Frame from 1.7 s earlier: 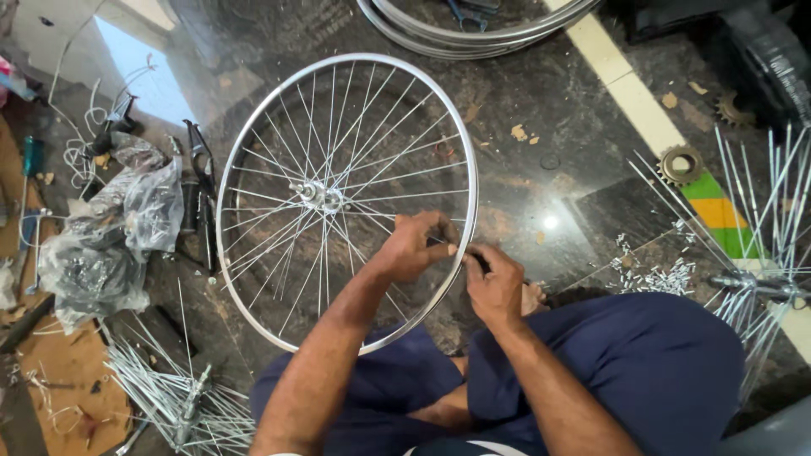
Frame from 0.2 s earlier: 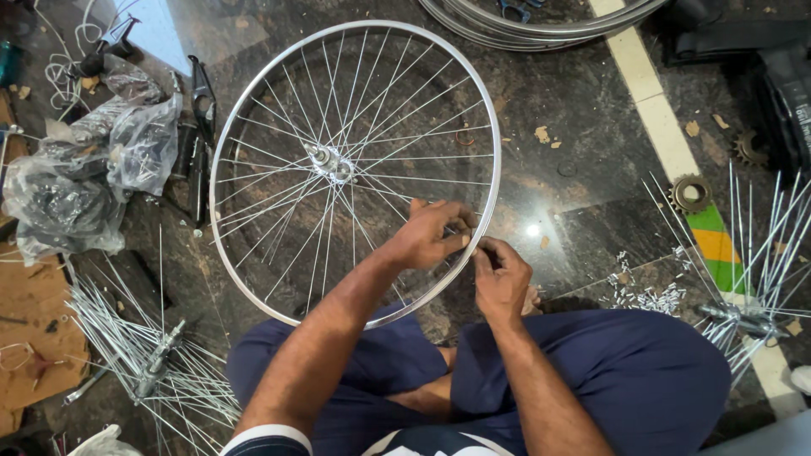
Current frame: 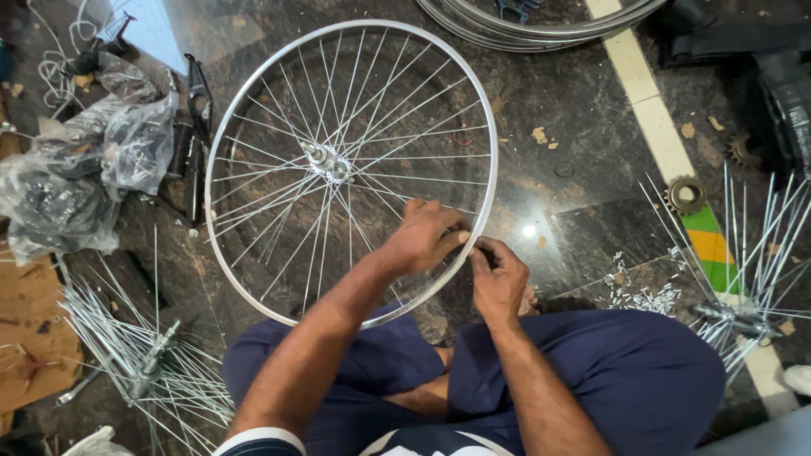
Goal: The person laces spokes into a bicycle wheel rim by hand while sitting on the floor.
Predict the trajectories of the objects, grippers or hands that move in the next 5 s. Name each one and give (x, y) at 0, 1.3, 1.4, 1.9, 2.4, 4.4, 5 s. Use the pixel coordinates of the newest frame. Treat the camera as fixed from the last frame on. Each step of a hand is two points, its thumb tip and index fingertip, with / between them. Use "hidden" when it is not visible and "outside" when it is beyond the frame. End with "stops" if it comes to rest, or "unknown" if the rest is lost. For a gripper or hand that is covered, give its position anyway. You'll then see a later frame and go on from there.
silver spoked bicycle wheel: (348, 174) (341, 197) (345, 203) (351, 201) (366, 184) (396, 208) (388, 213)
left hand: (464, 239)/(465, 229) (460, 262)/(462, 254) (459, 266)/(461, 258) (458, 268)/(464, 252) (451, 273)/(459, 248) unknown
right hand: (473, 249)/(477, 240) (477, 263)/(481, 251) (480, 266)/(483, 255) (488, 263)/(488, 254) (505, 268)/(502, 256) (452, 47)/(457, 46) (460, 71)/(461, 58)

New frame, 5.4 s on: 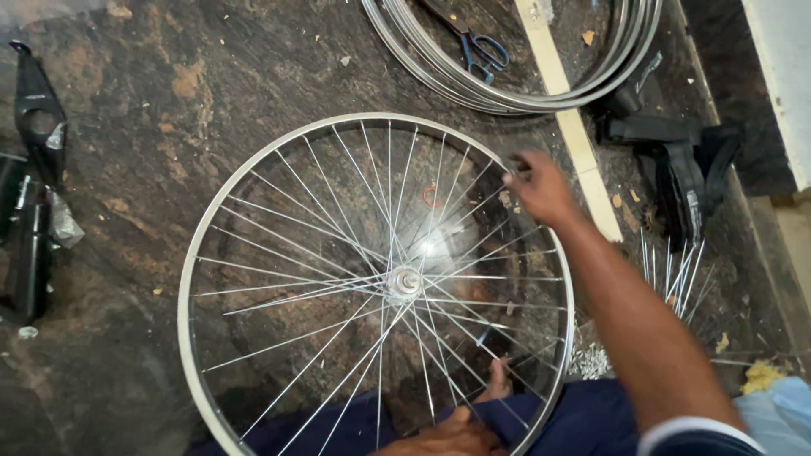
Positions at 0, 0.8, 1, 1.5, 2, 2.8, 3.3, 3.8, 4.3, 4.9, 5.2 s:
silver spoked bicycle wheel: (384, 291) (412, 237) (426, 244) (435, 245) (433, 249) (433, 253) (424, 254) (420, 253) (402, 246) (390, 242) (387, 243)
left hand: outside (519, 346)/(522, 333) (520, 342)/(523, 332) (519, 335)/(522, 320) (516, 330)/(519, 316) (516, 336)/(511, 329) (515, 334)/(508, 326) (514, 334)/(508, 326) (503, 332)/(499, 321) (503, 329)/(492, 322) (502, 328)/(492, 320)
right hand: (506, 179)/(510, 156) (508, 337)/(510, 331) (512, 335)/(512, 330) (506, 333)/(507, 326) (507, 337)/(507, 329) (509, 342)/(510, 326) (506, 341)/(506, 325) (509, 344)/(510, 327) (502, 341)/(504, 324) (497, 333)/(502, 320) (495, 333)/(500, 319)

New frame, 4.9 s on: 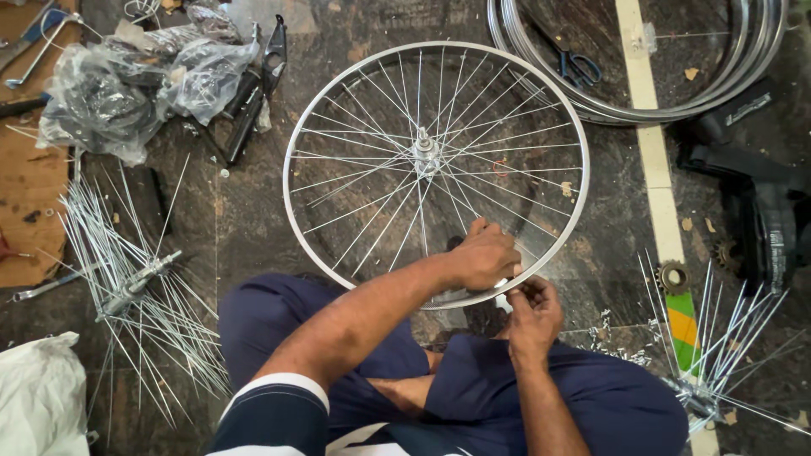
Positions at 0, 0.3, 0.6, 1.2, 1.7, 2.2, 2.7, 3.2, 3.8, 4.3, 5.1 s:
silver spoked bicycle wheel: (433, 170) (431, 169) (434, 179) (434, 181) (441, 178) (437, 180) (446, 171) (443, 172) (435, 177) (426, 176) (396, 171)
left hand: (516, 274)/(510, 271) (515, 272)/(511, 269) (514, 278)/(513, 272) (509, 262)/(507, 252) (460, 193)/(456, 189) (454, 232)/(457, 217) (450, 236)/(429, 202) (477, 274)/(459, 252) (514, 267)/(498, 264) (514, 263)/(500, 261) (503, 250)/(485, 247)
right hand: (515, 289)/(524, 278) (513, 287)/(522, 276) (515, 290)/(524, 278) (527, 282)/(532, 280) (518, 280)/(540, 268) (509, 277)/(545, 258) (507, 279)/(548, 260) (507, 282)/(533, 264) (661, 312)/(667, 295) (640, 317)/(645, 313) (533, 288)/(534, 280)

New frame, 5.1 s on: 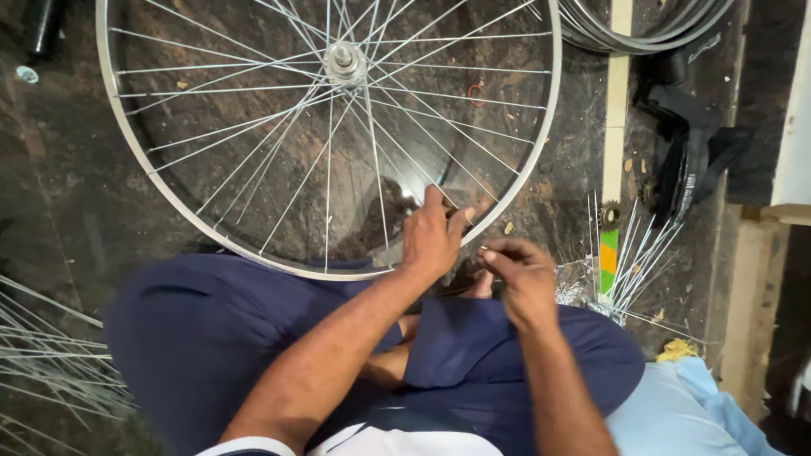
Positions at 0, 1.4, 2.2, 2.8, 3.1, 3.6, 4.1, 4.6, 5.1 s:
silver spoked bicycle wheel: (332, 73) (333, 82) (336, 97) (333, 87) (333, 86) (342, 75) (370, 88) (385, 84) (382, 82)
left hand: (468, 211)/(445, 202) (470, 217)/(445, 211) (473, 224)/(448, 219) (470, 218)/(444, 213) (470, 219)/(444, 212) (473, 220)/(472, 208) (469, 227)/(468, 221) (470, 226)/(474, 214) (471, 225)/(474, 204)
right hand: (491, 254)/(492, 244) (484, 243)/(503, 248) (481, 250)/(485, 242) (479, 242)/(483, 238) (478, 241)/(483, 236) (480, 237)/(486, 229) (473, 232)/(478, 224) (475, 228)/(483, 220) (471, 227)/(476, 216)

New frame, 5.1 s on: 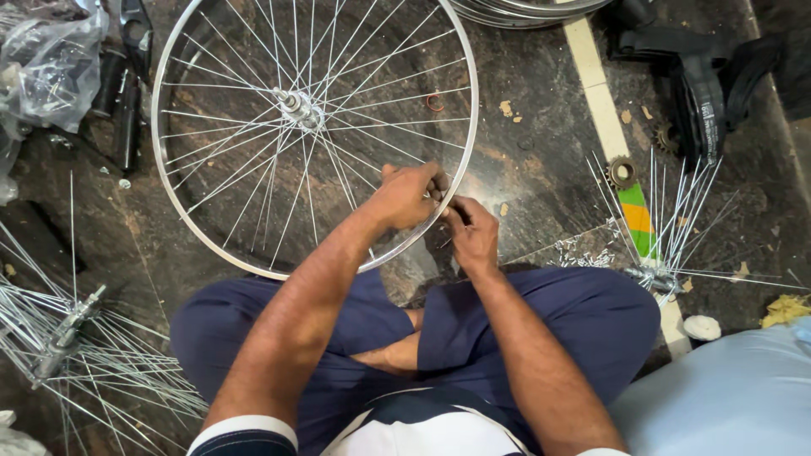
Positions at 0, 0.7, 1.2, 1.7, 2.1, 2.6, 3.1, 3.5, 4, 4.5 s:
silver spoked bicycle wheel: (312, 117) (315, 115) (313, 115) (309, 117) (320, 118) (304, 123) (301, 91) (291, 99) (282, 106) (252, 102)
left hand: (441, 208)/(439, 188) (433, 195)/(438, 184) (433, 199)/(437, 183) (434, 198)/(438, 182) (434, 202)/(438, 184) (423, 203)/(429, 177) (418, 169)/(427, 159) (380, 168)/(357, 146) (384, 197)/(381, 200) (386, 182)/(375, 184)
right hand: (445, 210)/(449, 199) (443, 209)/(449, 198) (440, 209)/(446, 198) (439, 210)/(449, 198) (446, 218)/(456, 197) (590, 200)/(592, 185) (588, 206)/(589, 198) (564, 190)/(566, 175) (421, 219)/(421, 211) (416, 209)/(418, 202)

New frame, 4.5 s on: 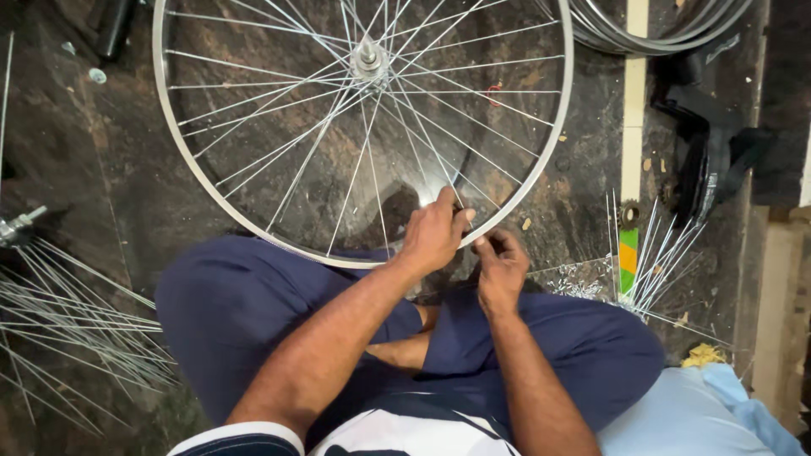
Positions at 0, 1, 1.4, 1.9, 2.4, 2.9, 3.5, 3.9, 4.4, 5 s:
left hand: (470, 211)/(454, 206) (472, 207)/(453, 203) (475, 208)/(457, 204) (474, 210)/(458, 207) (474, 212)/(461, 206) (472, 214)/(464, 205) (471, 212)/(464, 203) (470, 210)/(462, 201) (471, 214)/(464, 199) (469, 205)/(450, 188)
right hand: (478, 240)/(480, 233) (479, 233)/(483, 230) (484, 236)/(489, 231) (483, 237)/(490, 231) (485, 238)/(491, 232) (485, 234)/(490, 228) (482, 234)/(488, 227) (482, 232)/(488, 227) (482, 231)/(487, 226) (471, 221)/(476, 215)

